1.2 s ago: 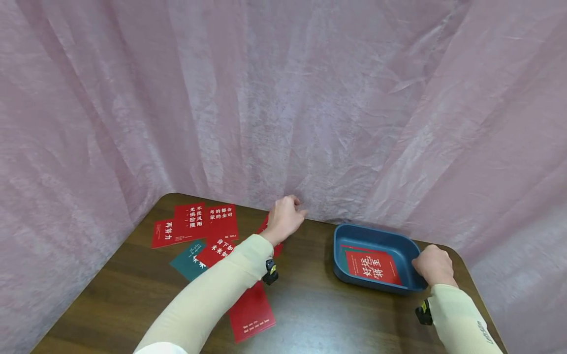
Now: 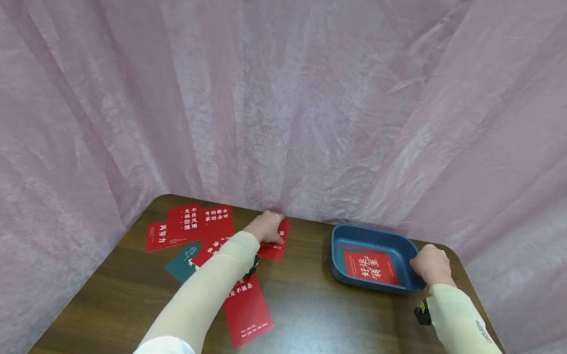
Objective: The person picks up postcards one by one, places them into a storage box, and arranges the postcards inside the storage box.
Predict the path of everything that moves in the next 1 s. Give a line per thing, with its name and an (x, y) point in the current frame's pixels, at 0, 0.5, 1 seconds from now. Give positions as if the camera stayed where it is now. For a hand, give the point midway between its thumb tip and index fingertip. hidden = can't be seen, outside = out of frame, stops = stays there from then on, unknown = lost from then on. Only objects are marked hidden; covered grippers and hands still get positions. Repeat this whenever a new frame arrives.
left hand: (282, 229) (274, 235) (272, 239)

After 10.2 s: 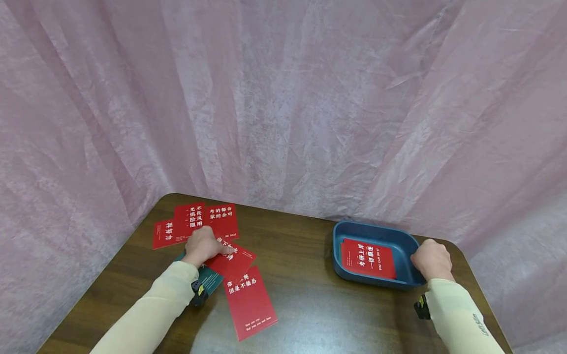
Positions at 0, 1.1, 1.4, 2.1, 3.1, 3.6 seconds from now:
red postcard with two horizontal text lines: (230, 259) (246, 246) (251, 245) (260, 231) (275, 215) (290, 210)
left hand: (221, 245) (230, 228) (233, 225) (240, 217) (251, 203) (265, 199)

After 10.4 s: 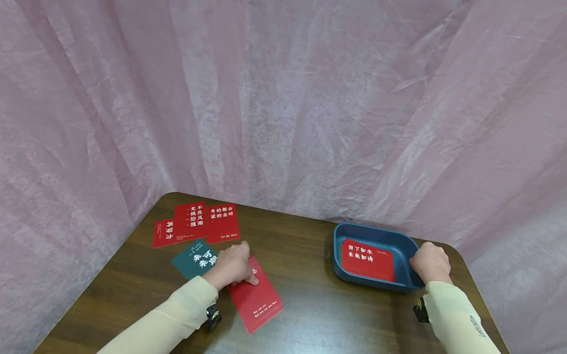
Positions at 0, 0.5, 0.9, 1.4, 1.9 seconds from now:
red postcard with Chinese text and two English lines: (255, 295) (262, 272) (262, 261) (272, 256) (279, 237)
left hand: (250, 266) (256, 254) (254, 241) (256, 237) (259, 225)

